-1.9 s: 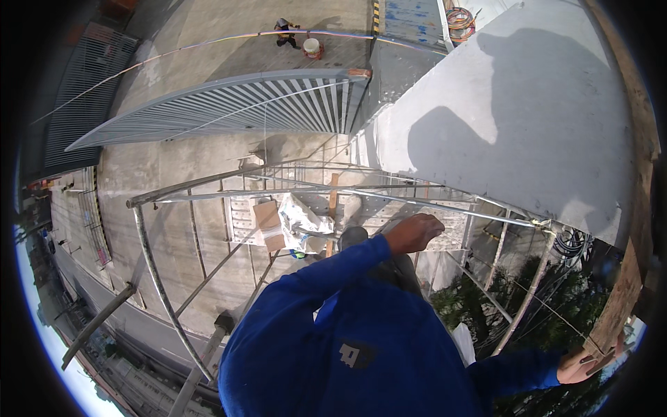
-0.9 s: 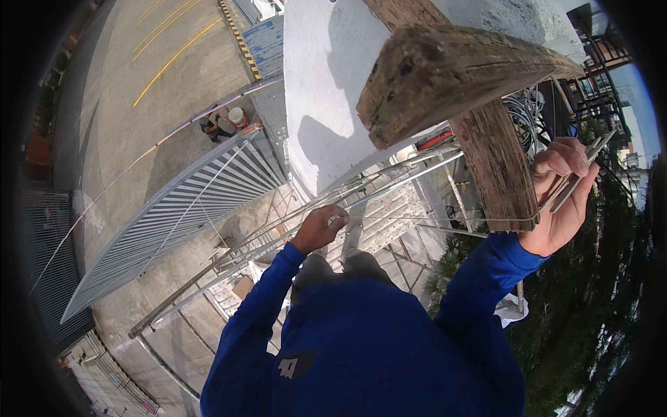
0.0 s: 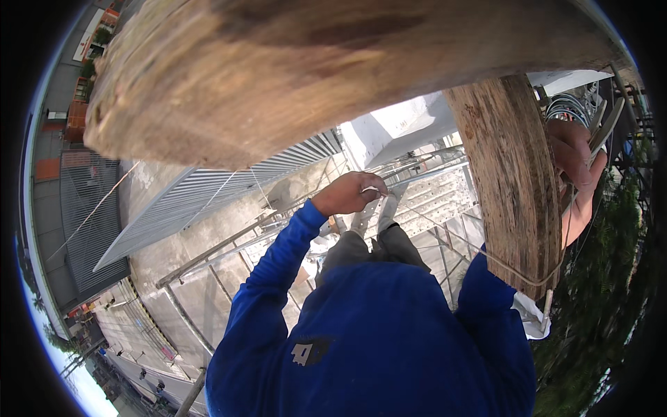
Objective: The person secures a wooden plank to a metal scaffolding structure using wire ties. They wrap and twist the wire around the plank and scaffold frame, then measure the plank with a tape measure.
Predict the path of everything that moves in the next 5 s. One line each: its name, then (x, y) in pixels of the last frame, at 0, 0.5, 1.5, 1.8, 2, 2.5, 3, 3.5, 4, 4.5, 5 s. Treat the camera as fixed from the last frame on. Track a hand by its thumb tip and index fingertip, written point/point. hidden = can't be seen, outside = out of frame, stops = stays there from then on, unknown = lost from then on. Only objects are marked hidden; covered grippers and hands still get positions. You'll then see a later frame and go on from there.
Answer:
flat forked string winder: (594, 146) (587, 142) (602, 164) (595, 160) (613, 136) (599, 217) (598, 215) (607, 201) (621, 174) (572, 207) (561, 207)
thin tying string: (488, 256) (476, 303) (457, 346) (483, 267) (528, 222) (532, 229) (531, 229) (518, 251) (509, 218) (488, 210) (494, 216)
left hand: (377, 195)/(385, 193) (380, 195)/(385, 192) (388, 208)/(389, 204) (389, 204)/(387, 178) (398, 203)/(388, 178) (405, 197)/(403, 192) (410, 196)/(409, 191) (415, 211)/(422, 198) (406, 223)/(419, 216) (378, 223)/(386, 213) (388, 211)/(399, 203)
right hand: (599, 160)/(587, 140) (592, 152)/(581, 125) (605, 174)/(596, 158) (607, 161)/(597, 146) (607, 155)/(604, 141) (611, 205)/(618, 197) (615, 208)/(615, 184) (649, 198)/(640, 178) (648, 177)/(638, 156) (551, 224)/(573, 199) (545, 233)/(552, 202)

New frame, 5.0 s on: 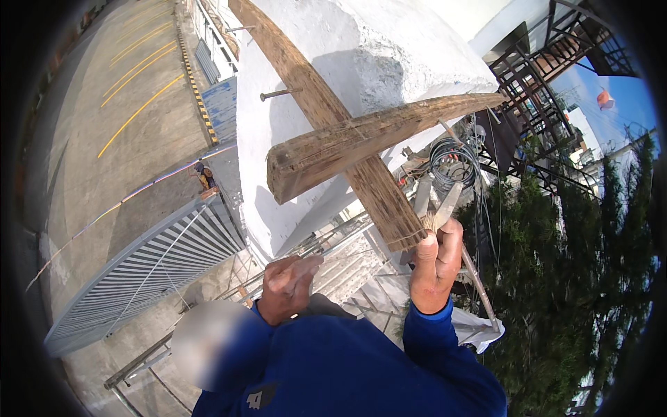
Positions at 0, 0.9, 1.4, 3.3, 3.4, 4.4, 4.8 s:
flat forked string winder: (434, 216) (397, 274) (465, 229) (489, 231) (491, 231) (485, 230) (487, 235)
thin tying string: (390, 243) (391, 245) (410, 246) (446, 243) (446, 242) (447, 239) (453, 240)
left hand: (311, 270)/(318, 260) (339, 256)/(344, 243) (317, 272)/(321, 266) (312, 283)/(313, 282) (311, 280)/(311, 280) (309, 268)/(307, 262) (308, 269)/(306, 263)
right hand: (427, 235)/(428, 217) (393, 286)/(389, 270) (475, 223)/(465, 233) (468, 223)/(495, 199) (470, 221)/(497, 198) (468, 217)/(486, 203) (505, 211)/(495, 197)

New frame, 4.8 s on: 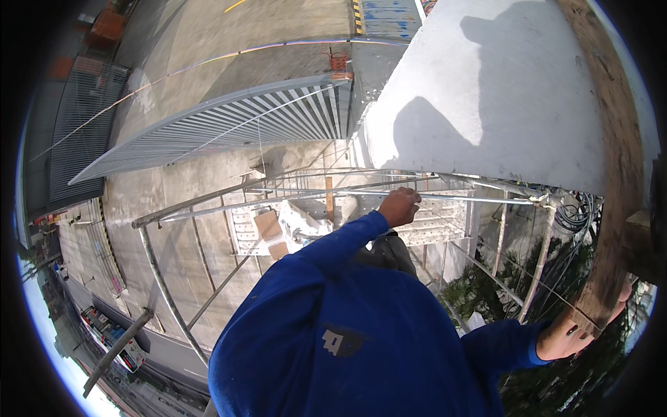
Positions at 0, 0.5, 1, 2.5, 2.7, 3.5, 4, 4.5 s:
flat forked string winder: (589, 327) (606, 303) (617, 305) (632, 280) (636, 275) hidden hidden hidden
thin tying string: (563, 298) (528, 287) (565, 299) (569, 291) (577, 292) (567, 301) stops
left hand: (417, 208)/(418, 202) (451, 242)/(463, 224) (531, 292)/(544, 274) (379, 221)/(379, 215) (328, 238)/(326, 238) (330, 229)/(331, 229) (327, 231)/(327, 234) (325, 227)/(324, 227)
right hand: (611, 322)/(617, 306) (616, 312)/(620, 298) (625, 315)/(631, 302) (630, 292)/(629, 287) (629, 291)/(629, 286) (625, 303)/(627, 288) (620, 310)/(624, 288) (618, 305)/(624, 276)

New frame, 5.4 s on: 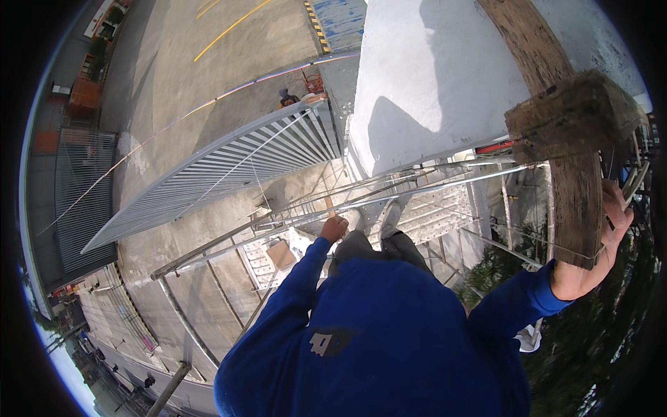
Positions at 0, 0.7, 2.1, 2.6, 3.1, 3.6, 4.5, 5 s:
flat forked string winder: (628, 190) (625, 191) hidden hidden hidden (626, 191) (593, 183) (580, 175)
thin tying string: (552, 245) (548, 246) (559, 261) (558, 266) (564, 265) (547, 252) (524, 209) (524, 186)
left hand: (345, 222)/(344, 227) (336, 239)/(337, 238) (340, 254)/(338, 255) (343, 252)/(340, 253) (340, 250)/(340, 250) (331, 232)/(332, 234) (333, 214)/(335, 217) (414, 174)/(414, 148)
right hand: (629, 213)/(622, 203) (625, 212)/(618, 200) (632, 252)/(628, 241) (632, 254)/(628, 244) (630, 255)/(624, 247) (623, 214)/(615, 203) (603, 189)/(596, 176) (592, 172)/(587, 160)

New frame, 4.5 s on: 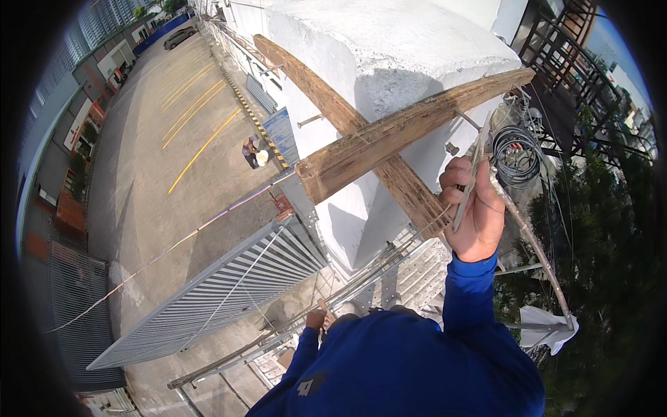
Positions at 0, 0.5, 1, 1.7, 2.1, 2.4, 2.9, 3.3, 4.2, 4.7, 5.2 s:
flat forked string winder: (473, 170) (458, 173) (442, 167) (443, 164) (444, 162) (448, 162) (448, 160) (447, 160) (453, 162) (458, 165) (466, 149)
thin tying string: (427, 225) (409, 210) (404, 220) (404, 215) (399, 214) (403, 214) (404, 215) (402, 211) (412, 214) (419, 216) (434, 215)
left hand: (323, 309)/(326, 311) (333, 239)/(331, 224) (403, 250)/(389, 227) (399, 248)/(390, 229) (340, 271)/(334, 262) (325, 334)/(323, 334) (325, 339)/(326, 339) (325, 336)/(325, 337) (331, 342)/(330, 342) (332, 341)/(331, 341) (338, 343)/(337, 342)
right hand: (488, 166)/(470, 164) (470, 163)/(455, 160) (457, 159)/(436, 157) (460, 157)/(442, 151) (462, 157)/(441, 152) (464, 157)/(445, 153) (461, 157)/(446, 150) (460, 155)/(446, 150) (466, 155)/(454, 151) (470, 150)/(455, 150) (480, 147)/(464, 148)

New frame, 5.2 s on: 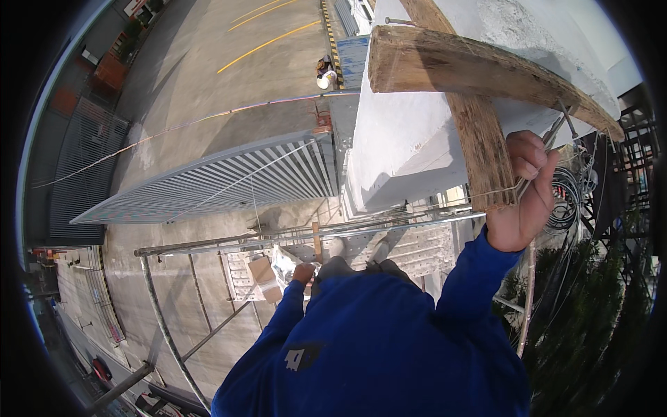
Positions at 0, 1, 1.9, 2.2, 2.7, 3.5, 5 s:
flat forked string winder: (544, 149) (535, 170) (552, 146) (561, 139) (556, 148) (548, 163) (542, 168)
thin tying string: (479, 194) (464, 184) (474, 213) (482, 222) (493, 232) (432, 306) (425, 318)
left hand: (314, 272)/(313, 270) (252, 178)/(251, 67) (361, 136)/(285, 69) (321, 248)/(312, 245) (309, 272)/(309, 272) (379, 217)/(387, 209) (371, 230)/(374, 229)
right hand: (557, 157)/(543, 147) (553, 170)/(543, 153) (559, 168)/(550, 136) (561, 170)/(553, 141) (564, 182)/(558, 154) (554, 184)/(547, 146) (550, 186)/(544, 149)

